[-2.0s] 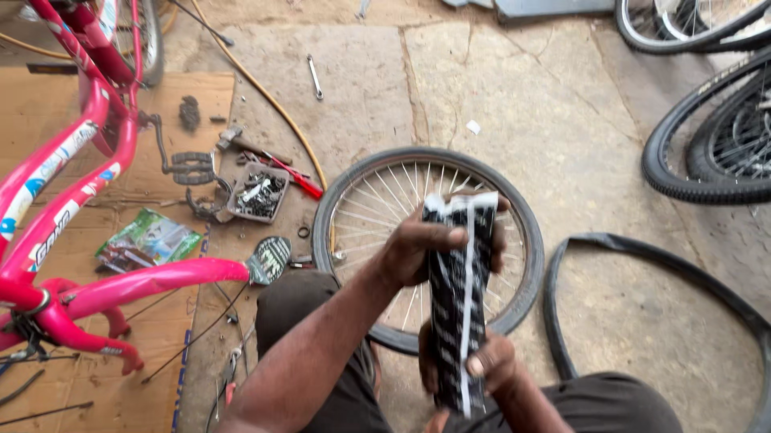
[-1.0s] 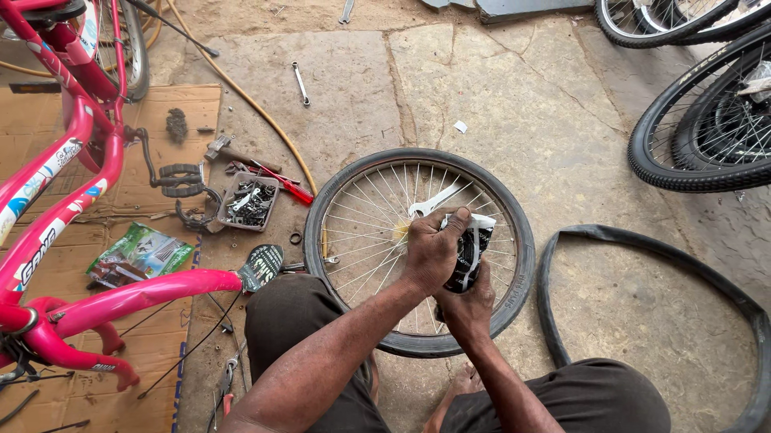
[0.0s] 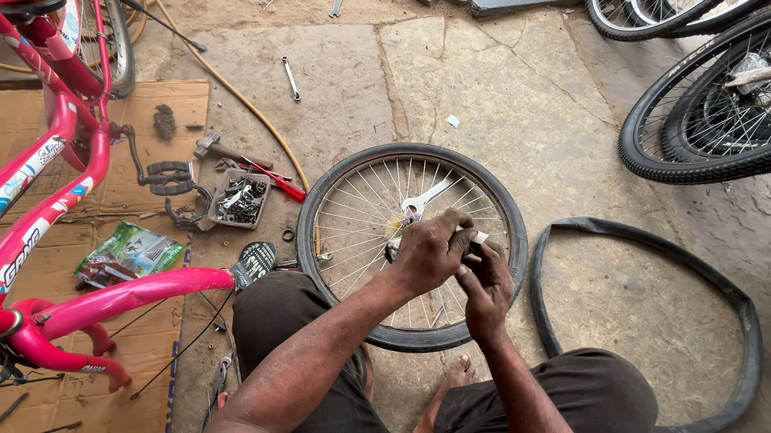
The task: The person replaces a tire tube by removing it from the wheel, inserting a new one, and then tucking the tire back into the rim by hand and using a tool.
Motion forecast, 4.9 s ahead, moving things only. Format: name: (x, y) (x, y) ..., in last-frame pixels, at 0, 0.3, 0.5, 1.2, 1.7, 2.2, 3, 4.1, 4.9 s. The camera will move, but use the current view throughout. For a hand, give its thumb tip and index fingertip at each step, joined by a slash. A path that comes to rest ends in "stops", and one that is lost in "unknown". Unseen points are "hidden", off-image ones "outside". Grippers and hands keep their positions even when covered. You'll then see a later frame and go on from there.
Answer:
black printed plastic tube wrapper: (464, 244) (465, 268) (445, 303) (486, 260) (453, 241) (451, 232) (428, 230) (420, 232) (435, 305)
left hand: (472, 232)/(467, 227) (476, 262)/(475, 251) (470, 255)/(468, 244) (483, 285)/(469, 267) (467, 223)/(459, 207) (442, 238)/(431, 207) (412, 188)/(414, 181) (397, 179)/(404, 189) (475, 266)/(465, 268)
right hand: (457, 269)/(472, 238) (475, 258)/(473, 242) (475, 260)/(469, 256) (523, 237)/(522, 244) (439, 270)/(452, 235) (437, 266)/(458, 243) (424, 275)/(441, 245) (415, 276)/(433, 240) (474, 284)/(464, 253)

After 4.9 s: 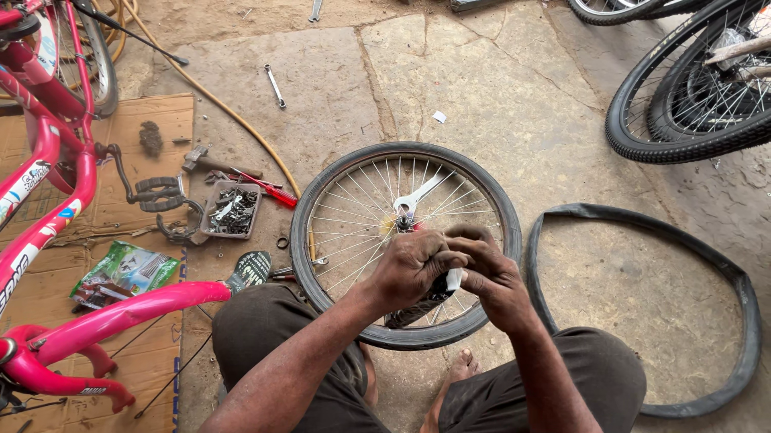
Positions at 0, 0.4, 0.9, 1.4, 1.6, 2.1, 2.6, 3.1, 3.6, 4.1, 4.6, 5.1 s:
black printed plastic tube wrapper: (424, 301) (446, 312) (417, 318) (443, 317) (434, 298) (439, 324) (427, 305) (450, 417) (442, 430) outside (641, 285) (476, 271)
left hand: (460, 259)/(451, 261) (470, 289)/(446, 288) (460, 273)/(451, 279) (465, 277)/(463, 280) (453, 269)/(450, 273) (471, 291)/(462, 288) (454, 288)/(444, 282) (460, 406)/(431, 382) outside/(460, 430) outside (290, 167)/(265, 158) (489, 308)/(469, 256)
right hand: (461, 277)/(450, 246) (479, 290)/(468, 269) (471, 263)/(463, 264) (482, 252)/(474, 246) (471, 262)/(465, 255) (475, 263)/(477, 254) (450, 309)/(443, 273) (455, 393)/(470, 384) (460, 425)/(460, 398) (530, 411)/(538, 383) (725, 357)/outside (521, 249)/(511, 253)

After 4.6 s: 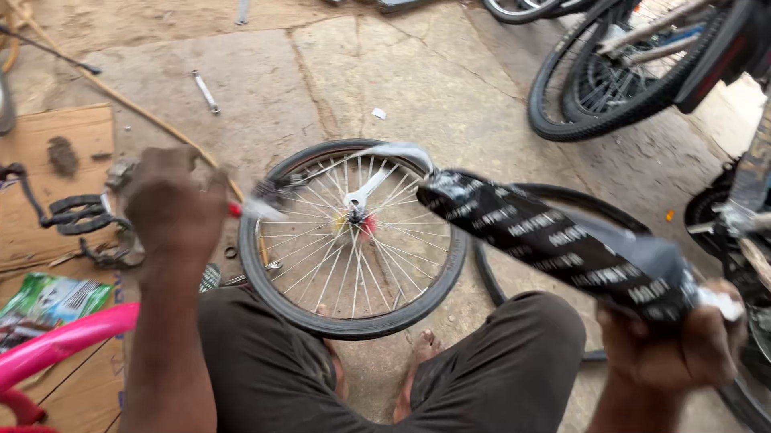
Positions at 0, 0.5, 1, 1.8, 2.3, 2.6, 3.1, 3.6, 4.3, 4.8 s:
black printed plastic tube wrapper: (566, 247) (428, 257) (453, 251) (637, 225) (527, 295) (527, 295) (527, 295) (527, 295) (527, 295) hidden
new black inner tube with brass valve: hidden (433, 234) (421, 253) (261, 201) (373, 264) (390, 247) (401, 224) (508, 213) (475, 233) (443, 225)
left hand: (228, 171)/(198, 164) (443, 292)/(420, 245) (437, 290)/(414, 230) (142, 175)/(210, 151) (340, 214)/(360, 212) (410, 257)/(388, 223) (373, 238)/(359, 218) (233, 168)/(232, 168) (422, 257)/(401, 271) (364, 239)/(397, 254)
right hand: (638, 303)/(680, 283) (467, 232)/(458, 237) (459, 236)/(440, 232) (696, 275)/(657, 222) (405, 270)/(407, 229) (384, 285)/(402, 234) (434, 247)/(443, 216) (575, 206)/(556, 191) (525, 211)/(483, 199) (465, 211)/(430, 202)

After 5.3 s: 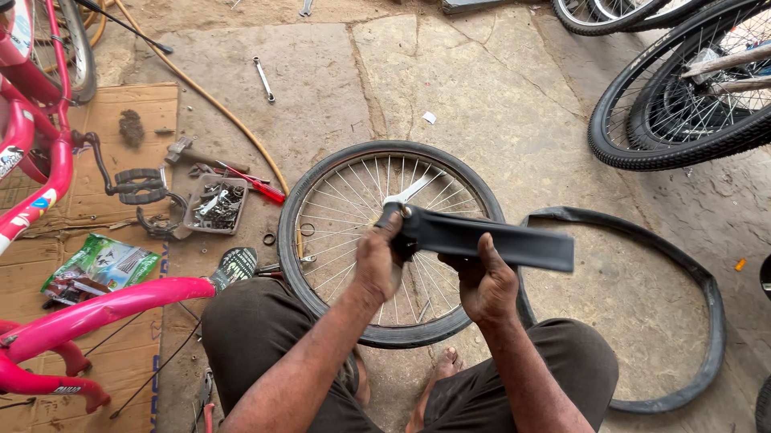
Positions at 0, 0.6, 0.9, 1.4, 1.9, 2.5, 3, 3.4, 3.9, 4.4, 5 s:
new black inner tube with brass valve: (476, 238) (307, 209) (385, 237) (386, 235) (387, 238) (387, 237) (370, 245) (369, 248) (374, 242) (375, 242) (382, 240)
left hand: (394, 214)/(406, 218) (340, 192)/(347, 195) (443, 253)/(420, 269) (434, 246)/(422, 260) (436, 247)/(419, 265) (437, 251)/(410, 268) (419, 225)/(405, 254) (421, 231)/(400, 262) (429, 240)/(402, 262) (430, 243)/(402, 265) (430, 247)/(408, 262)
right hand: (497, 237)/(475, 228) (439, 288)/(444, 269) (431, 279)/(434, 278) (431, 279)/(434, 267) (423, 267)/(421, 271) (422, 265)/(424, 275) (420, 258)/(431, 262) (434, 256)/(427, 262) (438, 259)/(432, 261) (429, 263)/(426, 257) (429, 267)/(422, 263)

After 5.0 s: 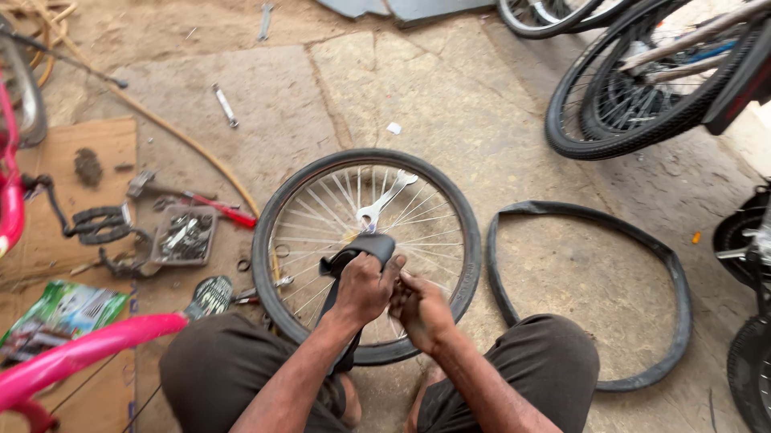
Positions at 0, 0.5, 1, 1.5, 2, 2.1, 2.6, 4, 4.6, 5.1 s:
new black inner tube with brass valve: (355, 257) (356, 253) (356, 255) (353, 258) (350, 262) (349, 262) (348, 262) (305, 333) (333, 306) (322, 284)
left hand: (402, 259)/(384, 276) (404, 256)/(384, 273) (404, 256)/(385, 276) (403, 258)/(381, 282) (401, 262)/(377, 285) (401, 261)/(377, 283) (394, 254)/(378, 283) (215, 291)/(322, 314) (206, 286)/(274, 293) (119, 290)/(187, 266)
right hand: (405, 278)/(398, 276) (402, 276)/(398, 275) (403, 278)/(398, 276) (408, 282)/(403, 277) (410, 282)/(402, 278) (410, 283)/(400, 278) (414, 283)/(409, 279) (334, 316)/(331, 308) (486, 218)/(457, 215) unknown

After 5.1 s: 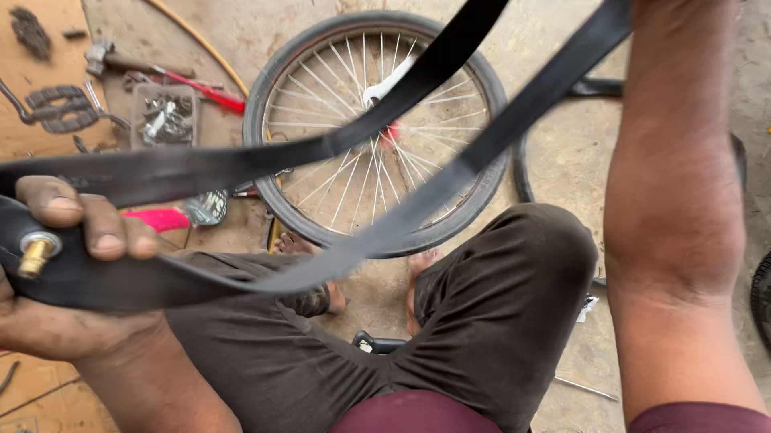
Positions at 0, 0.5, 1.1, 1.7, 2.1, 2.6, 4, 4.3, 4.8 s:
new black inner tube with brass valve: (289, 216) (285, 162) (303, 171) (307, 173) (392, 112) (422, 195) (393, 240) (377, 234) (377, 245)
spoked bicycle wheel with gray tire: (378, 132) (378, 132) (378, 132) (378, 132) (378, 132) (352, 133) (367, 157) (374, 149) (375, 155)
left hand: outside/(79, 210) (170, 174)/(201, 187) (259, 209)/(275, 226) (264, 182)/(260, 175) (150, 114)/(156, 112) (326, 242)/(314, 240) (367, 268)/(368, 256) (359, 258)/(362, 244) (345, 254)/(356, 241)

